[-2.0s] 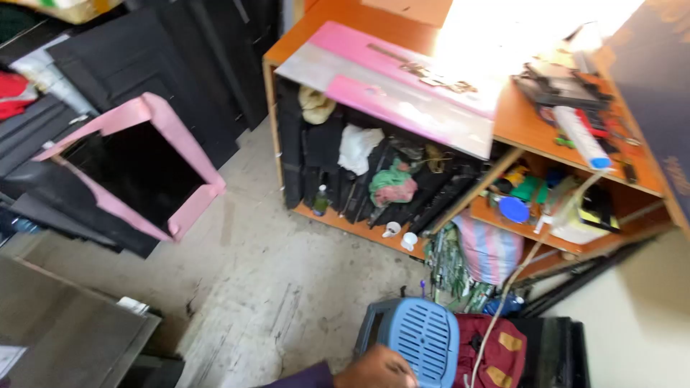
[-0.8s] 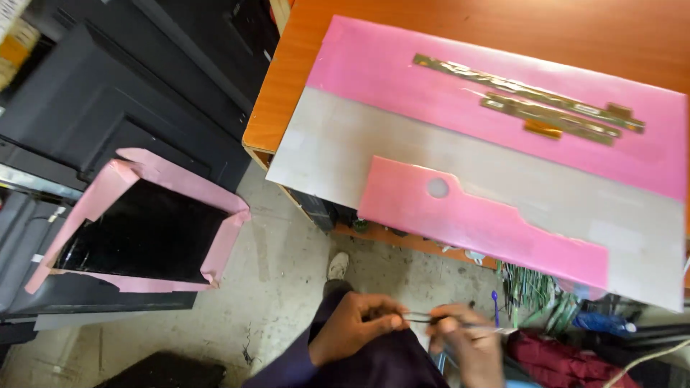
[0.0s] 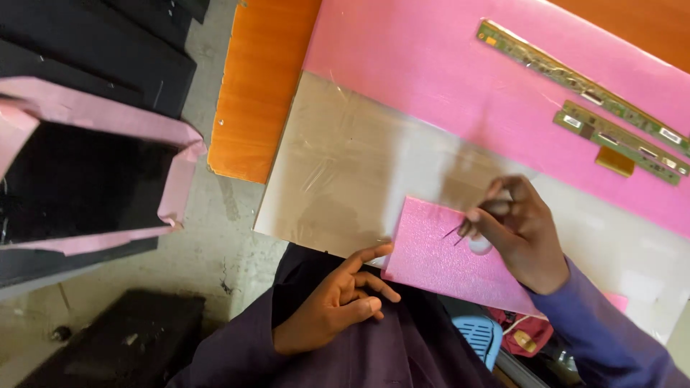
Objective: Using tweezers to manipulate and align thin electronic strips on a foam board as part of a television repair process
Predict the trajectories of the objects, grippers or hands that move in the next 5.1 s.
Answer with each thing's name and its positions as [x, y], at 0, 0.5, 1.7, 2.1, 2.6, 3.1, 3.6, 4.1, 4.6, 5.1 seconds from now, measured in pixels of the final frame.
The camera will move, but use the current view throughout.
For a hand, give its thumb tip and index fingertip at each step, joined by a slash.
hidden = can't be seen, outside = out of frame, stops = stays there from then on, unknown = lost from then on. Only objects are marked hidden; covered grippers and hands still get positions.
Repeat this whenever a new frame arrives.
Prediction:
metal tweezers: [474, 219] [418, 159] [440, 151] [441, 150] [448, 152] [446, 151] [487, 158] [464, 155] [502, 171] [553, 188]
left hand: [378, 305]/[391, 248] [368, 299]/[392, 248] [393, 278]/[407, 216] [395, 283]/[408, 218] [398, 284]/[413, 216] [396, 284]/[414, 222] [399, 286]/[416, 224] [405, 285]/[419, 223] [406, 285]/[420, 268] [415, 287]/[425, 230]
right hand: [469, 215]/[487, 199] [404, 170]/[420, 159] [416, 164]/[443, 148] [420, 162]/[442, 147] [428, 163]/[448, 153] [429, 159]/[446, 151] [469, 166]/[488, 157] [446, 162]/[465, 153] [482, 177]/[502, 166] [533, 192]/[555, 183]

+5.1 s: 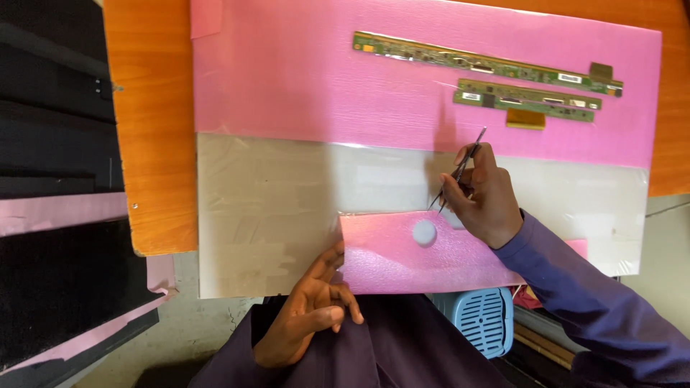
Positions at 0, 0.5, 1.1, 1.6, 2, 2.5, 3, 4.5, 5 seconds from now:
metal tweezers: [459, 169] [489, 180] [496, 180] [528, 197] [540, 208] [544, 215] [552, 212] [497, 196] [503, 193]
left hand: [343, 314]/[352, 248] [353, 309]/[355, 244] [346, 288]/[347, 250] [418, 241]/[422, 215] [420, 238]/[420, 219] [432, 230]/[426, 218] [456, 232]/[442, 230] [458, 238]/[446, 238] [468, 252]/[459, 246]
right hand: [444, 177]/[459, 164] [473, 182]/[492, 173] [479, 184]/[497, 177] [515, 202]/[523, 191] [526, 214]/[533, 202] [531, 220]/[536, 208] [537, 222]/[544, 210] [485, 210]/[493, 196] [494, 209]/[497, 191]

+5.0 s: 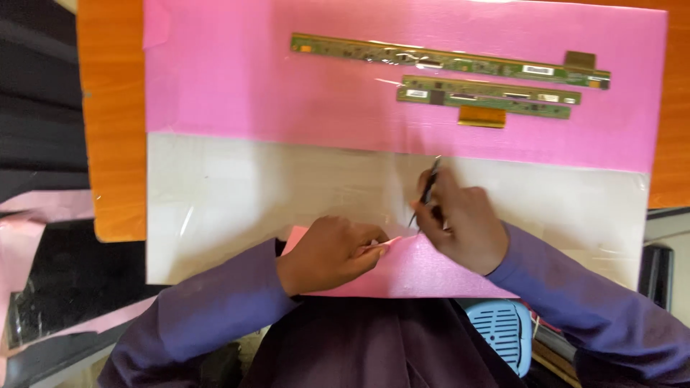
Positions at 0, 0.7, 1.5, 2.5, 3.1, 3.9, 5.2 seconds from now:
metal tweezers: [426, 193] [447, 204] [451, 199] [472, 206] [476, 207] [564, 207] [619, 241]
pink foam flap with a round hole: [415, 266] [424, 265] [425, 266] [433, 270] [430, 272] [437, 271] [440, 273]
left hand: [382, 253]/[382, 247] [385, 263]/[374, 258] [386, 269]/[373, 267] [392, 268]/[368, 276] [389, 271]/[370, 281] [391, 275]/[377, 287] [406, 319]/[431, 259]
right hand: [416, 210]/[420, 190] [439, 205]/[449, 214] [437, 212]/[450, 196] [456, 216]/[472, 206] [459, 212]/[478, 203] [534, 204]/[564, 203] [596, 237]/[614, 230]

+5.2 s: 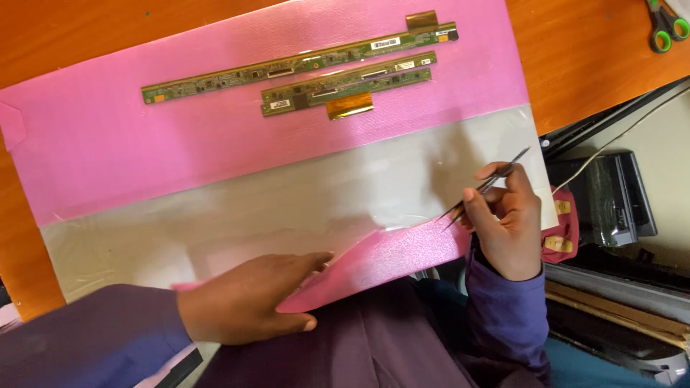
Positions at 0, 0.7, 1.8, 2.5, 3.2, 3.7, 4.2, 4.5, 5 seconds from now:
metal tweezers: [485, 186] [458, 185] [437, 194] [479, 183] [470, 187] [468, 191] [466, 194] [489, 182] [486, 183]
pink foam flap with a round hole: [372, 262] [396, 254] [400, 261] [407, 260] stops
left hand: [313, 329]/[330, 260] [391, 255]/[389, 239] [392, 253]/[394, 243] [390, 254]/[391, 249] [390, 258]/[392, 252] [391, 258]/[394, 252] [392, 264]/[396, 257] [389, 268]/[376, 263] [392, 271]/[379, 266]
right hand: [466, 189]/[479, 177] [440, 195]/[452, 177] [423, 203]/[436, 190] [465, 188]/[480, 178] [454, 192]/[471, 183] [452, 194]/[468, 186] [451, 200]/[468, 190] [470, 186]/[491, 177] [467, 189]/[482, 179]

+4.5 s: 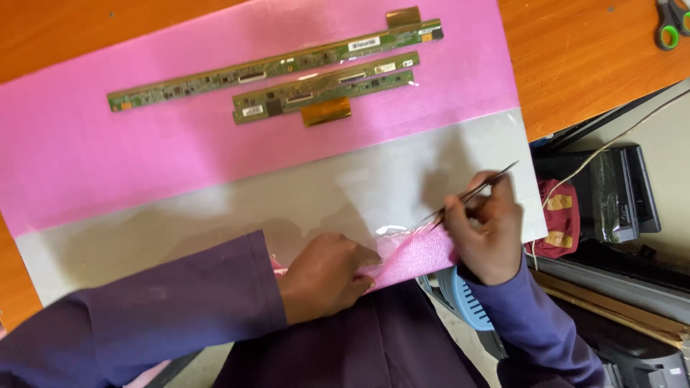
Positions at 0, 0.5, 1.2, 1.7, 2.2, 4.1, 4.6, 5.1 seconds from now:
metal tweezers: [469, 196] [467, 196] [474, 193] [483, 206] [494, 258] [491, 284] [502, 291] [509, 280]
pink foam flap with a round hole: [390, 272] [393, 272] [394, 272] [403, 290] [365, 318] [303, 350] stops
pink and white wrapped panel with taped circuit strips: [282, 170] [282, 170] [282, 170] [282, 170] [282, 170] [238, 170] [227, 184] [233, 192]
left hand: [364, 282]/[349, 278] [367, 286]/[352, 281] [370, 287]/[356, 286] [363, 315]/[371, 317] [310, 351]/[315, 335] unknown
right hand: [449, 199]/[470, 191] [447, 202]/[463, 191] [456, 198]/[474, 187] [464, 210]/[484, 197] [473, 260]/[492, 256] [490, 271]/[483, 260] [483, 265]/[484, 260] [491, 258]/[488, 265]

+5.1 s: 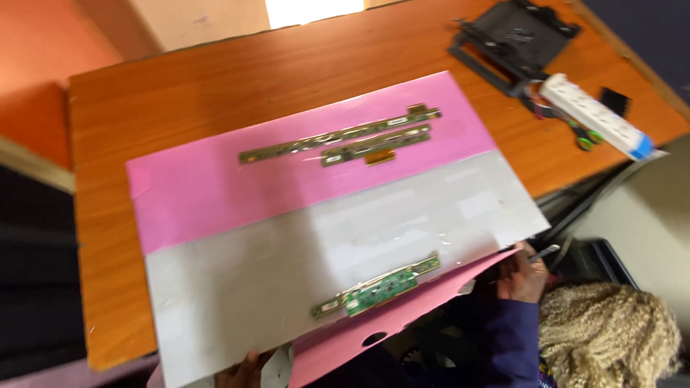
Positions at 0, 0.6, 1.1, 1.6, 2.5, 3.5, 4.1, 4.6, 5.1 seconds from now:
metal tweezers: [536, 257] [524, 254] [466, 339] [400, 372] [416, 306] [434, 358] outside outside outside
pink foam flap with a round hole: [399, 316] [399, 316] [372, 310] [389, 331] [389, 307] [384, 349] stops
pink and white wrapped panel with taped circuit strips: [329, 202] [332, 196] [305, 206] [309, 208] [330, 200] [245, 226] [233, 239] [220, 283] [220, 283]
left hand: [252, 355]/[240, 329] [246, 352]/[242, 376] [274, 353]/[312, 350] [298, 358]/[297, 364] [306, 345]/[301, 332] [155, 376]/[177, 376] outside outside outside
right hand: [516, 243]/[516, 251] [508, 242]/[510, 256] [446, 337]/[488, 301] [394, 360]/[404, 342] [401, 300]/[403, 307] [454, 351]/[448, 350] outside outside outside

